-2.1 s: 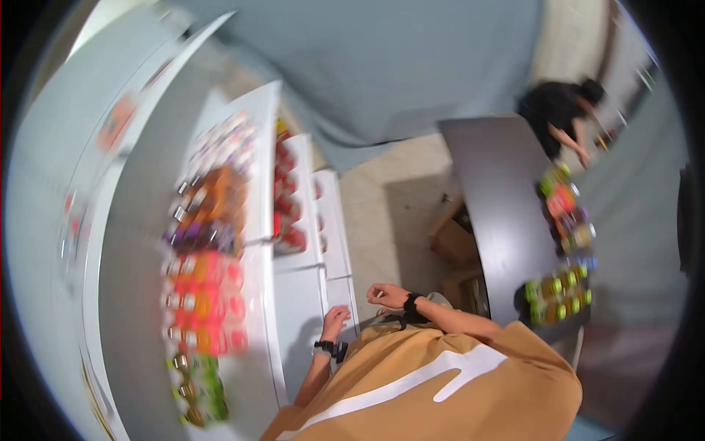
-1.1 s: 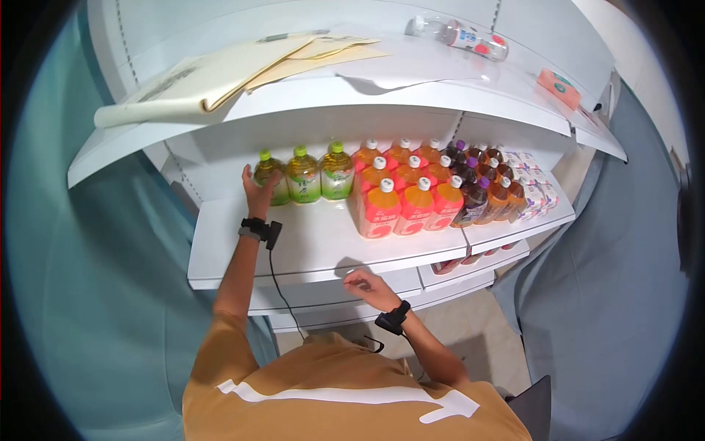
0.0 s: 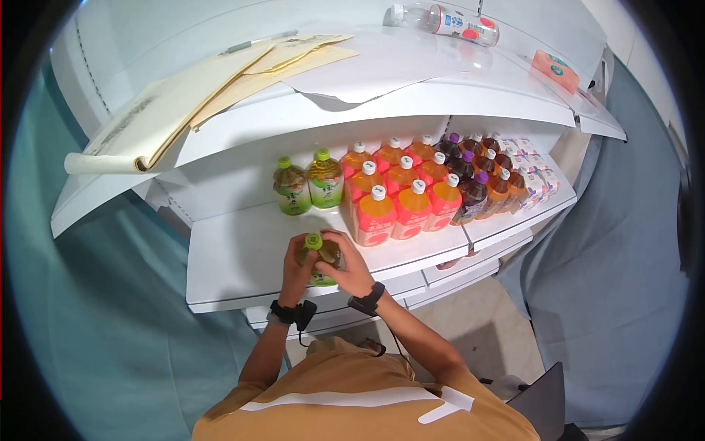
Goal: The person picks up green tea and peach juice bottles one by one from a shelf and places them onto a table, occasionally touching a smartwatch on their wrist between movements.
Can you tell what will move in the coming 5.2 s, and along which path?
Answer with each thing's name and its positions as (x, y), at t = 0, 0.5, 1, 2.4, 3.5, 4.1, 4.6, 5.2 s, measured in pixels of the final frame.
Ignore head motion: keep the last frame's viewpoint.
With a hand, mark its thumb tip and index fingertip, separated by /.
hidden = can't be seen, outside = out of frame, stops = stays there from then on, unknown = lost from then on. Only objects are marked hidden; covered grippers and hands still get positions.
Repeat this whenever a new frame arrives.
green tea bottle: (318, 260) (343, 273) (433, 333) outside outside outside stops
left hand: (318, 251)/(309, 236) (350, 268)/(341, 251) (439, 353)/(444, 320) outside outside outside outside (466, 419)/(464, 416)
right hand: (317, 267)/(324, 237) (354, 263)/(352, 251) (453, 327)/(448, 325) outside outside outside outside outside/(458, 436)

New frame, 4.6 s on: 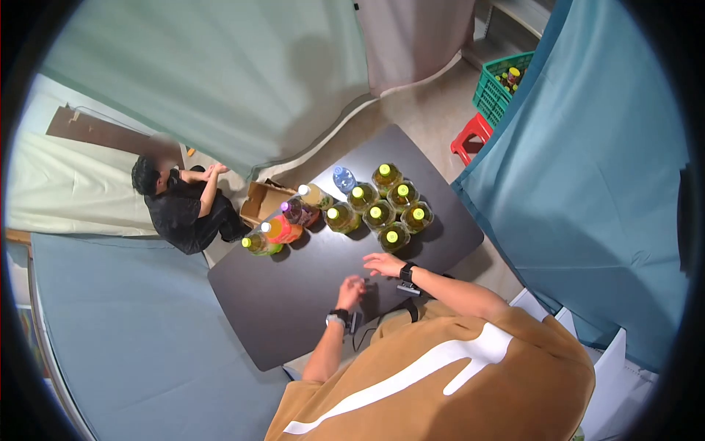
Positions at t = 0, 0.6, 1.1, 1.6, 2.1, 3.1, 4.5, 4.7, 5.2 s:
left hand: (362, 281)/(359, 276) (392, 354)/(390, 351) (451, 399)/(444, 398) (530, 430)/(525, 432) (565, 437)/(581, 435) (559, 433)/(565, 439) unknown
right hand: (365, 266)/(361, 260) (384, 321)/(384, 324) (422, 397)/(424, 395) (530, 434)/(529, 434) (549, 432)/(550, 432) outside stops

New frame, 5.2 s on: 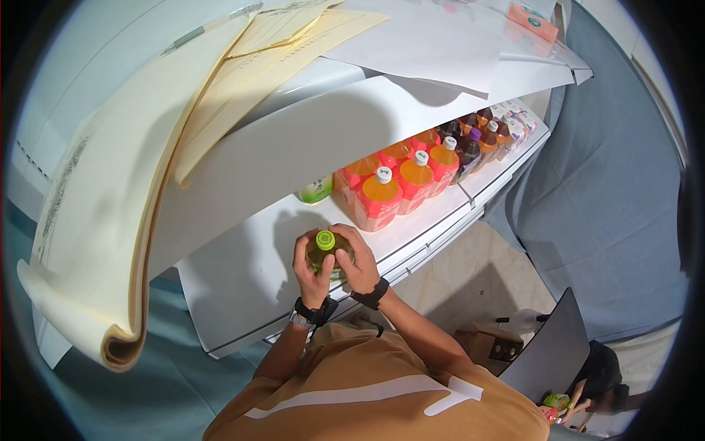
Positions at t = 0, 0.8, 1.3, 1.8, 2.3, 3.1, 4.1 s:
green tea bottle: (328, 252) (328, 253) (329, 253) (329, 253) (332, 253) (429, 301) (507, 396)
right hand: (337, 251)/(335, 229) (338, 252)/(336, 230) (339, 253)/(337, 229) (339, 253)/(337, 229) (337, 256)/(337, 229) (436, 284)/(427, 278) (515, 395)/(510, 391)

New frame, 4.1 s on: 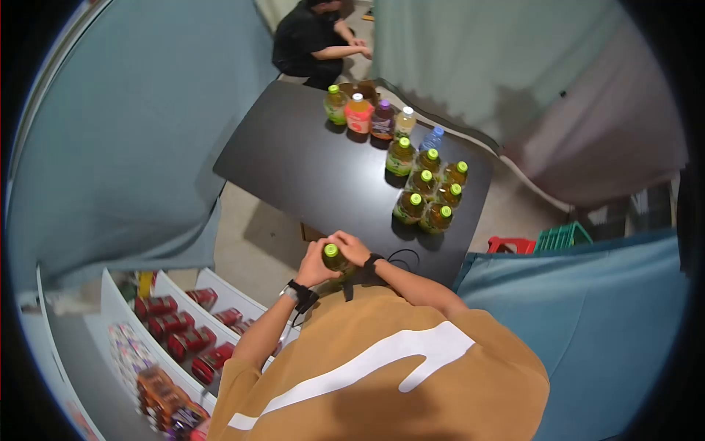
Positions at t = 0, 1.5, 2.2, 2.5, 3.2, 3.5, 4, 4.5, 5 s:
green tea bottle: (335, 258) (370, 206) (393, 177) (399, 181) (399, 181) (399, 181) (399, 181) hidden hidden
left hand: (339, 273)/(331, 243) (366, 206)/(357, 201) (391, 179)/(384, 174) (389, 179)/(378, 171) (314, 260)/(313, 260) (308, 297)/(308, 298) (298, 352)/(300, 349) outside outside
right hand: (331, 237)/(330, 238) (377, 209)/(372, 223) (387, 185)/(389, 189) (381, 187)/(394, 194) (348, 225)/(346, 227) (328, 255)/(328, 258) (289, 309)/(292, 309) outside outside

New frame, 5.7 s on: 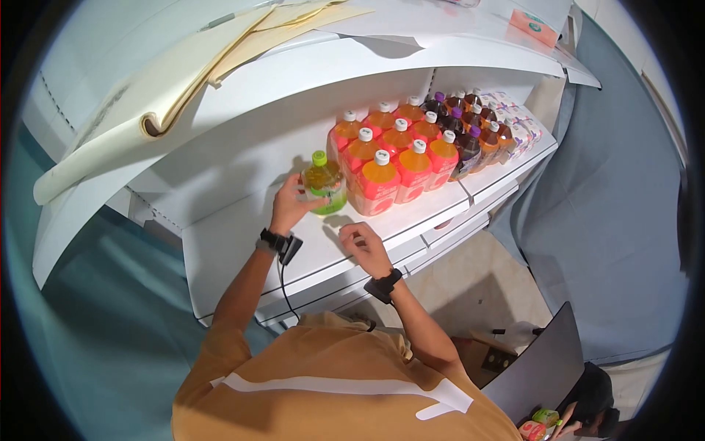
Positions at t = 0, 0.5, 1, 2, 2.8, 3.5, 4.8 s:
green tea bottle: (324, 185) (340, 228) (340, 227) (340, 224) (340, 226) (349, 229) (517, 372)
left hand: (324, 202)/(306, 176) (342, 249)/(325, 210) (342, 219)/(336, 205) (341, 217)/(336, 204) (342, 219)/(336, 205) (352, 225)/(343, 210) (505, 385)/(521, 368)
right hand: (344, 240)/(344, 233) (344, 223)/(348, 203) (351, 208)/(344, 205) (352, 206)/(343, 205) (352, 209)/(344, 206) (362, 211)/(351, 208) (530, 374)/(527, 369)

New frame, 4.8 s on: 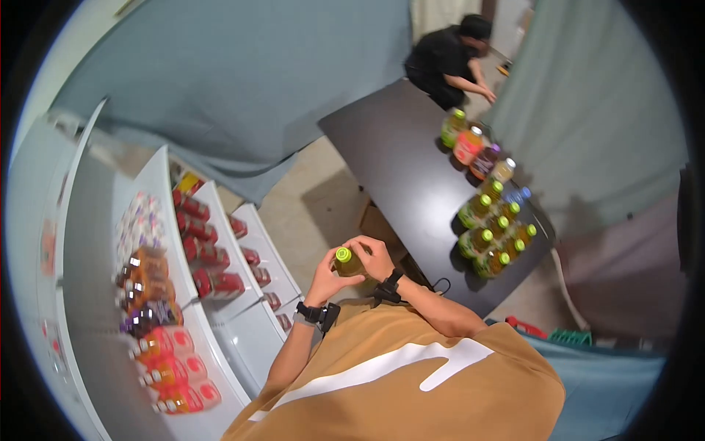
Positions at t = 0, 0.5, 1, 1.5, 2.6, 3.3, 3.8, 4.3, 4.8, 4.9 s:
green tea bottle: (349, 261) (407, 244) (428, 236) (431, 231) (462, 220) stops
left hand: (363, 279)/(349, 250) (406, 253)/(414, 231) (422, 242)/(439, 221) (430, 230)/(430, 215) (463, 219)/(461, 208) (454, 219)/(455, 214) (451, 221)/(457, 215) (443, 226)/(447, 210) (374, 256)/(374, 256) (368, 261)/(369, 261)
right hand: (354, 244)/(348, 245) (434, 254)/(433, 254) (420, 251)/(423, 251) (416, 240)/(426, 241) (460, 249)/(472, 255) (465, 250)/(475, 257) (469, 251)/(477, 256) (450, 254)/(450, 254) (422, 263)/(419, 264) (407, 266)/(404, 267)

